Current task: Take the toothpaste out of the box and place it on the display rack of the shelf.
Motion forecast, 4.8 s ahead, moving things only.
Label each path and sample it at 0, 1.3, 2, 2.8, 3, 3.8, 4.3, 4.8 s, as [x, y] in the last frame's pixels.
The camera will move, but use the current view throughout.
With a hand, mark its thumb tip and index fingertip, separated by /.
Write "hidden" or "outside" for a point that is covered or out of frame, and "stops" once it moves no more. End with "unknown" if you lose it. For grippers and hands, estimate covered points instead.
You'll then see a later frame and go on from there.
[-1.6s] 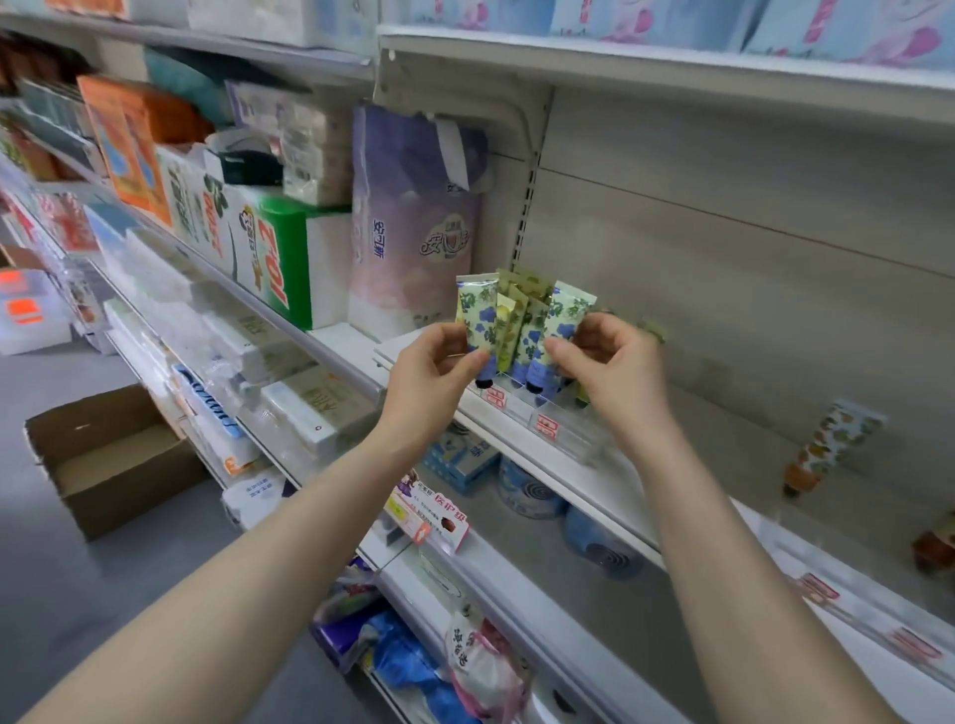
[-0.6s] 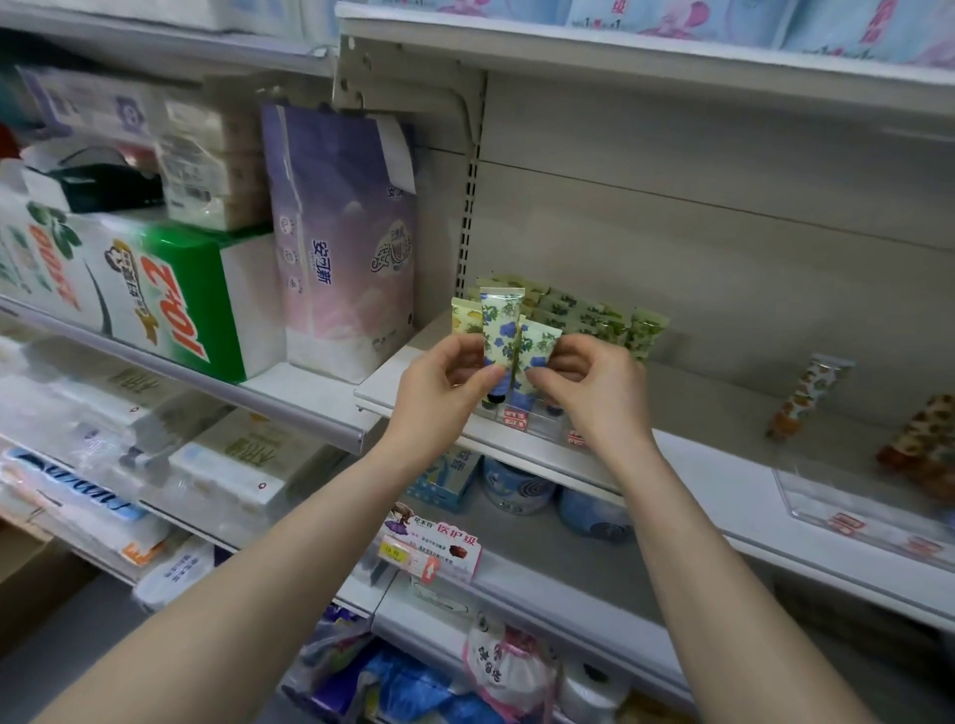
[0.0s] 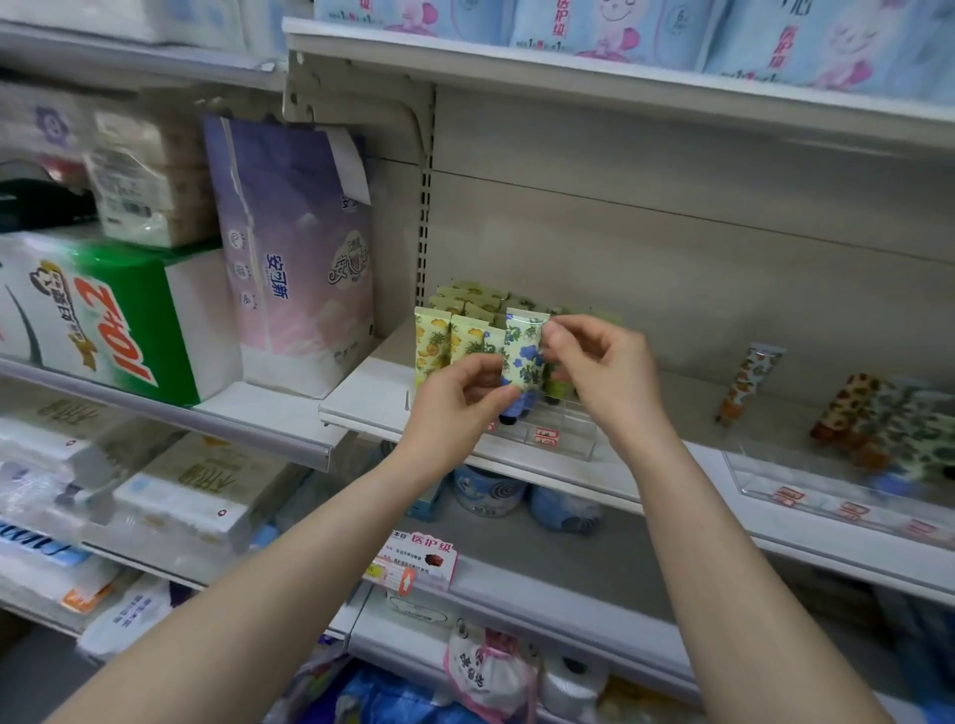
pale green tube with blue fruit print: [521, 363] [524, 383] [528, 382] stops
left hand: [515, 387]/[511, 364] [503, 337]/[502, 322] [558, 342]/[564, 320] [875, 429]/[880, 405] outside outside outside outside
right hand: [545, 325]/[541, 320] [537, 348]/[538, 335] [600, 348]/[598, 332] [935, 444]/[931, 420] outside outside outside outside

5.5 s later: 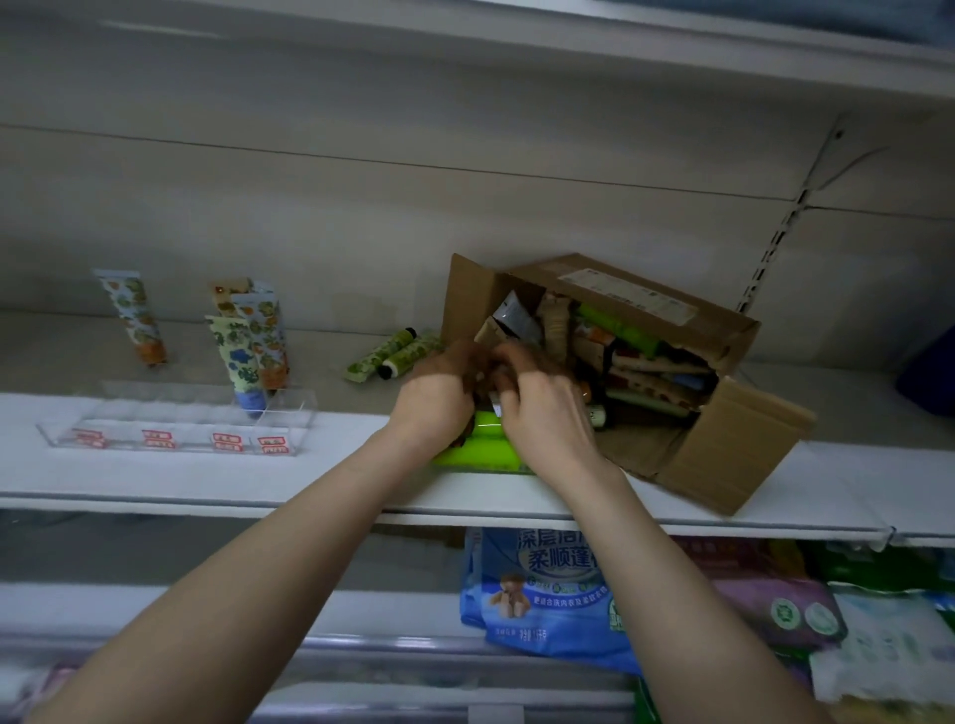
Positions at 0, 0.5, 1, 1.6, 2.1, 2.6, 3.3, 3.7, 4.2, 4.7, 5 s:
beige tube with red-brown print: [486, 337] [438, 352] [436, 368] [412, 316] [362, 320] [140, 313] outside outside [43, 282] [58, 290] [59, 288]
light blue tube with orange print: hidden hidden [446, 391] [445, 338] [405, 318] [221, 338] outside outside [3, 292] [65, 297] [71, 303]
left hand: [468, 373]/[480, 356] [405, 384]/[412, 343] [416, 386]/[417, 356] [392, 345]/[395, 313] [365, 342]/[352, 310] [116, 338]/[153, 310] outside outside [37, 268]/[40, 258] [52, 279]/[56, 267] [51, 277]/[55, 266]
right hand: [504, 384]/[498, 350] [456, 390]/[445, 378] [458, 392]/[451, 373] [470, 357]/[469, 333] [421, 328]/[450, 341] [264, 324]/[276, 306] outside [42, 236]/[61, 215] [93, 263]/[96, 259] [138, 265]/[147, 264] [145, 276]/[152, 271]

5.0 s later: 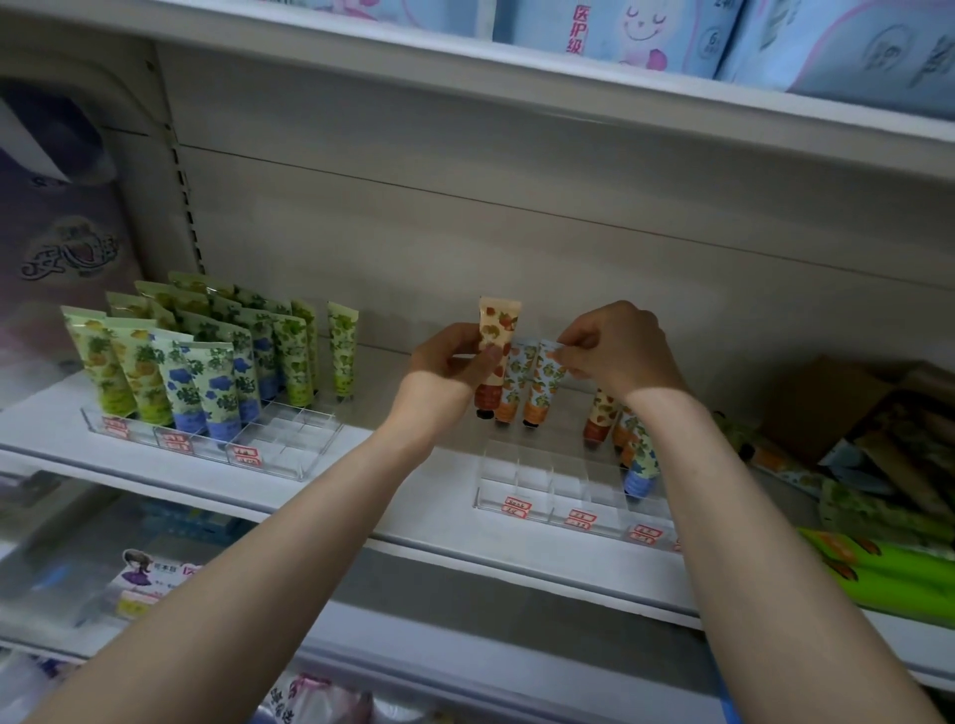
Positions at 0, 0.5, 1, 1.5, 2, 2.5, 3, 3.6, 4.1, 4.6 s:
beige tube with red-brown print: [494, 355] [521, 367] [581, 371] [586, 381] [576, 392] stops
left hand: [495, 345]/[495, 335] [523, 361]/[521, 342] [558, 365]/[565, 343] [534, 349]/[541, 328] [529, 351]/[535, 334] [537, 348]/[543, 330] [574, 359]/[580, 347] [576, 353]/[577, 348] [615, 350]/[617, 340] [803, 408]/[814, 387]
right hand: [559, 350]/[557, 344] [574, 305]/[566, 305] [603, 321]/[594, 324] [608, 334]/[600, 334] [595, 350]/[589, 348] [597, 350]/[587, 343] [629, 356]/[620, 354] [629, 348]/[618, 349] [665, 337]/[656, 336] [831, 411]/[815, 400]

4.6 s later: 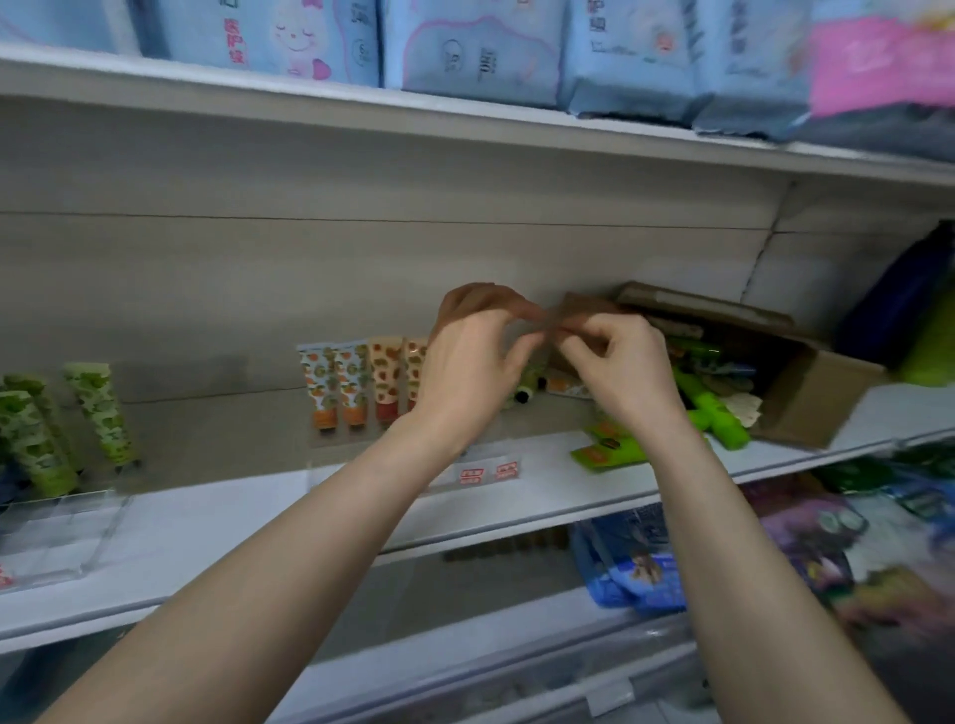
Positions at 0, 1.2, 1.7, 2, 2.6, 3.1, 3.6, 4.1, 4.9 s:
green leaf-print tube with black cap: hidden hidden [630, 395] [630, 362] [596, 367] [443, 353] [233, 393] outside outside
green leaf-print tube with black cap: hidden hidden [686, 373] [708, 350] [690, 334] [571, 341] [238, 402] outside outside
left hand: [536, 332]/[540, 314] [623, 401]/[616, 395] [613, 383]/[601, 374] [614, 349]/[606, 342] [590, 327]/[594, 287] [423, 323]/[444, 307] [218, 355]/[219, 350] outside outside
right hand: [559, 329]/[550, 325] [661, 390]/[648, 385] [663, 381]/[658, 372] [667, 367]/[670, 345] [612, 345]/[607, 342] [496, 326]/[484, 336] [287, 366]/[275, 364] [107, 392]/[151, 393] [72, 420]/[91, 411]

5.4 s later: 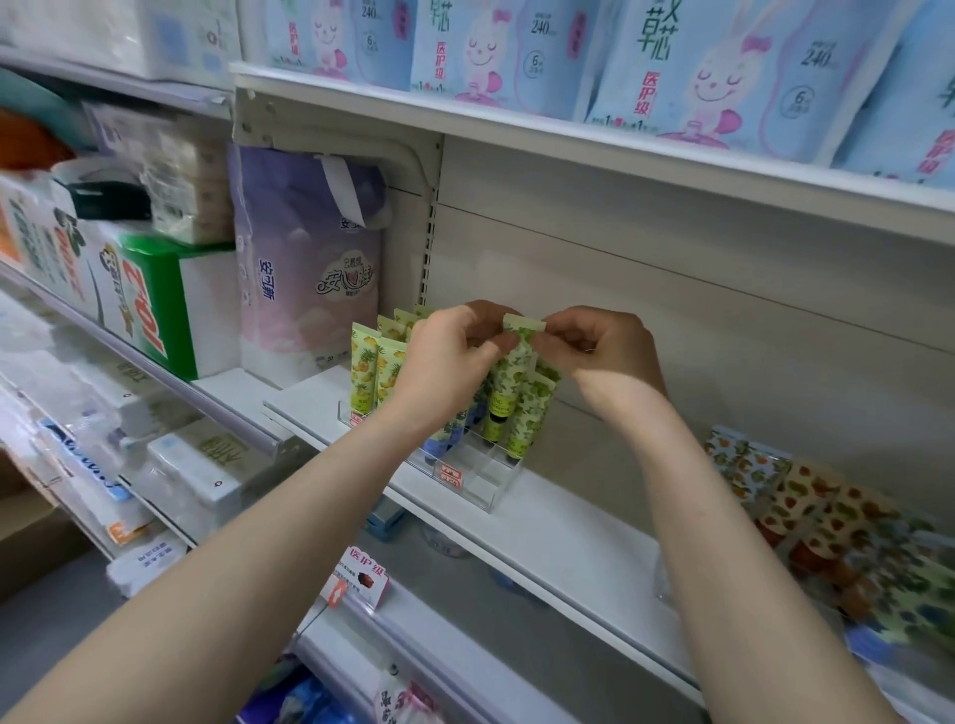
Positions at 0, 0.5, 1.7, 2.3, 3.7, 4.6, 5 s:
green leaf-print tube with black cap: [510, 376] [466, 436] [482, 414] [482, 415] [482, 422] [477, 411] [477, 411]
left hand: [511, 337]/[519, 320] [490, 350]/[509, 344] [479, 334]/[508, 320] [475, 328]/[508, 316] [438, 345]/[458, 336] [451, 334]/[464, 331] [458, 338]/[471, 336]
right hand: [531, 334]/[534, 332] [510, 366]/[504, 365] [492, 392]/[510, 400] [493, 380]/[497, 369] [460, 361]/[458, 367] [475, 344]/[467, 338] [487, 354]/[482, 349]

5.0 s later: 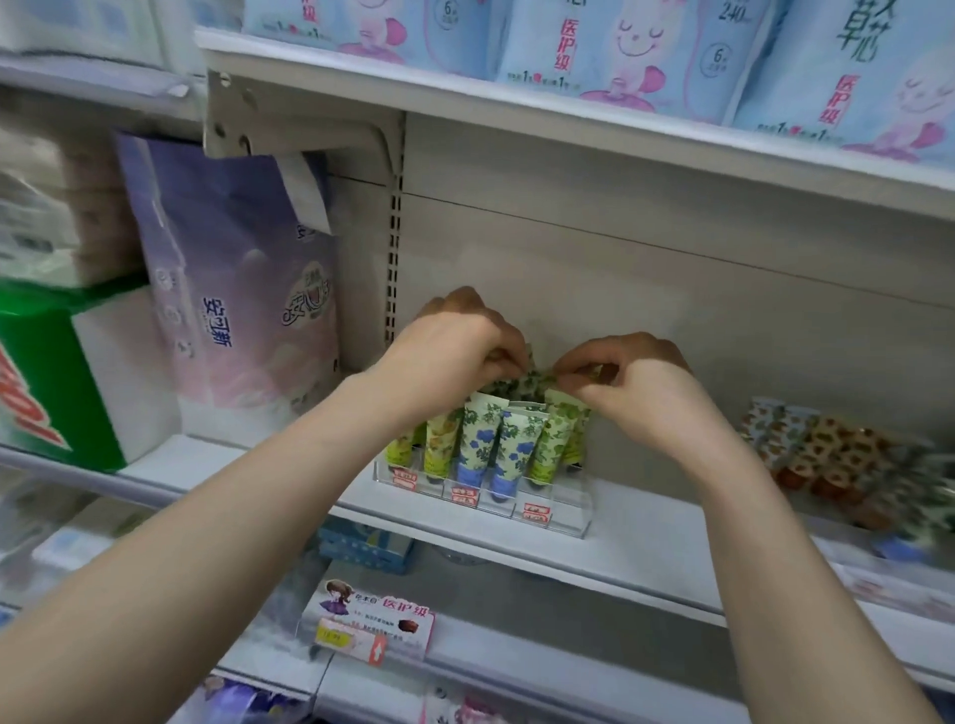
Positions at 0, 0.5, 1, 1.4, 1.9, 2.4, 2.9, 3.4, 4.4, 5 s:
left hand: [521, 366]/[534, 360] [514, 374]/[520, 369] [508, 374]/[518, 373] [508, 375]/[518, 373] [509, 364]/[517, 360] [528, 354]/[532, 361] [532, 363]/[539, 367] [515, 332]/[527, 333] [552, 354]/[549, 352] [560, 365]/[562, 361]
right hand: [558, 378]/[550, 373] [533, 377]/[518, 370] [521, 388]/[504, 382] [517, 392]/[503, 384] [530, 366]/[519, 364] [554, 367]/[545, 364] [565, 369]/[551, 368] [512, 390]/[496, 379] [557, 371]/[546, 372] [567, 371]/[554, 372]

